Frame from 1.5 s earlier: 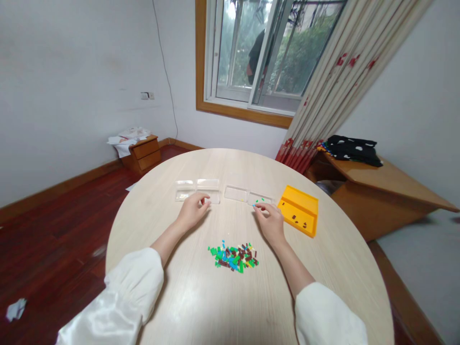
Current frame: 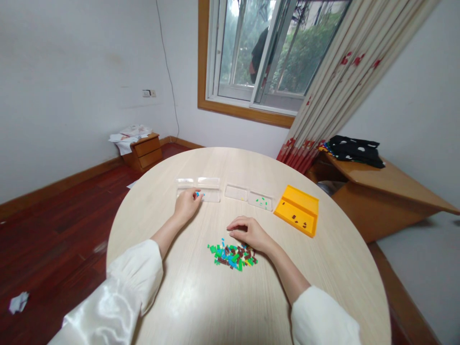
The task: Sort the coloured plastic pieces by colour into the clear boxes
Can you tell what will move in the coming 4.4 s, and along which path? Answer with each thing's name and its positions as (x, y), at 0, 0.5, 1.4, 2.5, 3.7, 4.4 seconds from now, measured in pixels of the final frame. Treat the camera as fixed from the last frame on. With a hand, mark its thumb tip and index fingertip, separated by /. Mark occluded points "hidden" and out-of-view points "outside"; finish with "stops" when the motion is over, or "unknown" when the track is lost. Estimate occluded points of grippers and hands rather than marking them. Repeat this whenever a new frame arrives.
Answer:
small white plastic piece: hidden (228, 233) (231, 221) (231, 219) (186, 192) (184, 195)
left hand: (202, 195)/(201, 193) (203, 193)/(203, 194) (227, 219)/(227, 217) (230, 219)/(231, 221) (187, 190)/(186, 195) (221, 241)/(227, 241)
right hand: (230, 233)/(227, 232) (228, 233)/(227, 236) (232, 219)/(232, 222) stops

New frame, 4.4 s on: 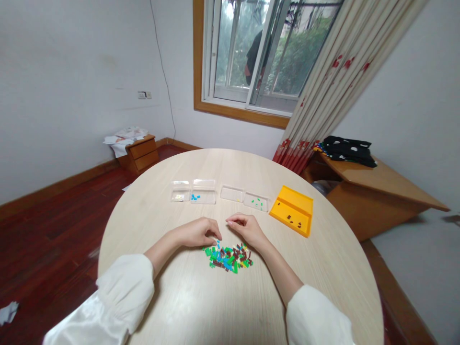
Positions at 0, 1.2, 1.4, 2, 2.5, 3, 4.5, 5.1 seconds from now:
small blue plastic piece: (218, 241) (219, 242) (218, 241) (195, 195) (196, 197) hidden hidden hidden
small blue plastic piece: hidden (219, 247) (219, 247) (219, 247) (219, 247) (219, 247) (195, 196) (197, 197)
left hand: (217, 244)/(223, 244) (216, 242)/(220, 244) (216, 241)/(220, 244) (194, 195)/(196, 196) (197, 196)/(198, 197) (219, 238)/(222, 239) (194, 196)/(195, 197) (195, 196)/(195, 199)
right hand: (227, 223)/(225, 223) (227, 223)/(225, 224) (227, 223)/(225, 224) (227, 223)/(225, 224) (227, 223)/(226, 225) (227, 223)/(226, 224) (228, 230)/(227, 231) (237, 250)/(234, 248)

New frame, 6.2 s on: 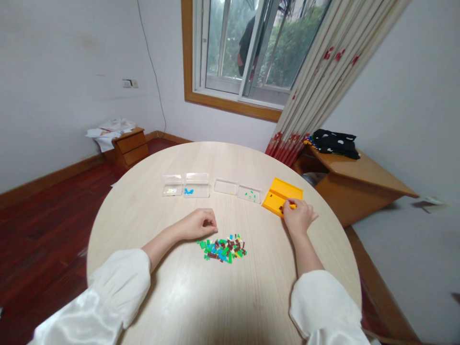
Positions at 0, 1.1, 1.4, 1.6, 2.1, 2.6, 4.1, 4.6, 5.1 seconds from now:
small brown plastic piece: (286, 203) (279, 199) (276, 198) (274, 199) (281, 208) (281, 208) hidden hidden hidden
green plastic brick: hidden (220, 233) (218, 226) (218, 223) (213, 215) (211, 216) (219, 210) (224, 212) (233, 201)
left hand: (218, 230)/(216, 232) (220, 235)/(222, 235) (220, 229)/(219, 228) (218, 225)/(219, 224) (212, 216)/(215, 216) (209, 213)/(210, 212) (212, 211)/(212, 213) (207, 217)/(210, 217) (206, 206)/(207, 211)
right hand: (289, 203)/(287, 202) (280, 199)/(278, 199) (276, 199)/(274, 198) (275, 198)/(273, 198) (254, 202)/(250, 201) (213, 220)/(210, 214) (221, 213)/(217, 210) (228, 215)/(220, 215) (234, 203)/(232, 204)

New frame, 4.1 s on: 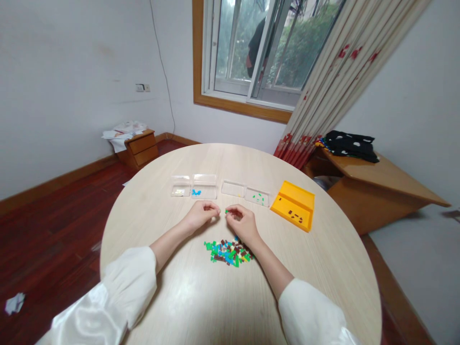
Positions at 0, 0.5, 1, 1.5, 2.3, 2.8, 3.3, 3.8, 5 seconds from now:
green plastic brick: (226, 212) (231, 214) (240, 203) (259, 195) hidden hidden hidden hidden hidden
tiny green plastic piece: (218, 214) (216, 216) (216, 217) (216, 217) (239, 201) (266, 196) (267, 196) hidden hidden
left hand: (219, 212)/(219, 214) (213, 219)/(217, 219) (213, 208)/(214, 212) (216, 208)/(210, 216) (207, 200)/(199, 209) (222, 225)/(219, 229) (214, 246)/(218, 239) (213, 235)/(215, 239) (217, 222)/(215, 225)
right hand: (228, 215)/(224, 212) (236, 218)/(227, 217) (242, 206)/(239, 206) (259, 197)/(256, 195) (241, 202)/(239, 204) (268, 196)/(267, 196) (268, 196)/(267, 195) (267, 196)/(265, 196) (252, 200)/(249, 202)

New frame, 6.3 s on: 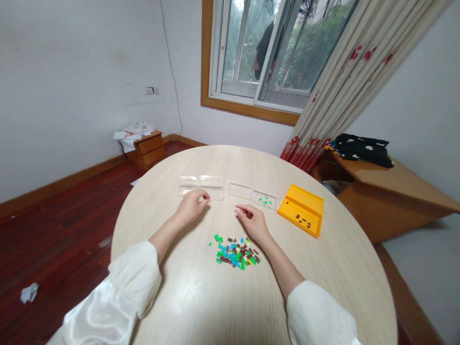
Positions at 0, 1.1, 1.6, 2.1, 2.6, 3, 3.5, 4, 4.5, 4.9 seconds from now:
flat green plastic piece: (221, 240) (218, 237) (257, 198) (265, 203) (265, 203) hidden hidden hidden hidden hidden
small green plastic piece: hidden hidden (222, 237) (222, 237) (222, 237) (222, 237) (217, 238) (220, 232) (265, 199) (267, 197)
left hand: (207, 201)/(209, 202) (206, 199)/(205, 203) (212, 206)/(210, 211) (229, 236)/(228, 239) (229, 242)/(233, 242) (220, 213)/(214, 219) (210, 202)/(204, 209) stops
right hand: (237, 210)/(234, 207) (215, 244)/(214, 236) (254, 200)/(252, 197) (271, 198)/(273, 193) (270, 198)/(272, 193) (244, 209)/(242, 207) (219, 245)/(211, 239) (222, 233)/(217, 235) (267, 200)/(262, 199) (270, 201)/(265, 198)

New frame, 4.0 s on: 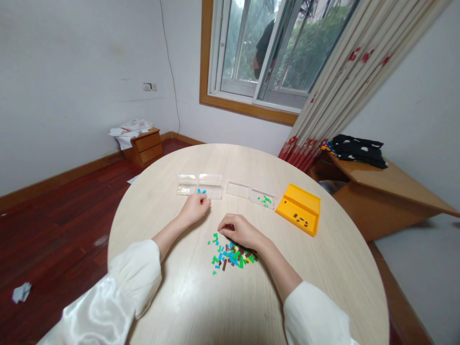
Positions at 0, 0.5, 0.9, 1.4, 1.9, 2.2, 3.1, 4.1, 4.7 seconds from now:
small green plastic piece: (218, 231) (264, 198) (266, 196) (263, 198) (264, 199) hidden hidden hidden hidden
brown plastic brick: (229, 238) (229, 238) (229, 238) (229, 238) (229, 238) (229, 238) (227, 232) (275, 194) (307, 202)
left hand: (208, 201)/(202, 207) (209, 201)/(202, 207) (209, 202)/(201, 208) (211, 203)/(204, 210) (227, 233)/(229, 232) (228, 235)/(228, 233) (226, 231)/(229, 233) (213, 203)/(208, 210) (216, 206)/(210, 213)
right hand: (221, 232)/(216, 234) (266, 199)/(261, 198) (268, 200)/(264, 197) (265, 201)/(261, 199) (266, 200)/(262, 198) (261, 202)/(257, 200) (259, 202)/(255, 201) (274, 198)/(271, 197) (305, 203)/(306, 200)

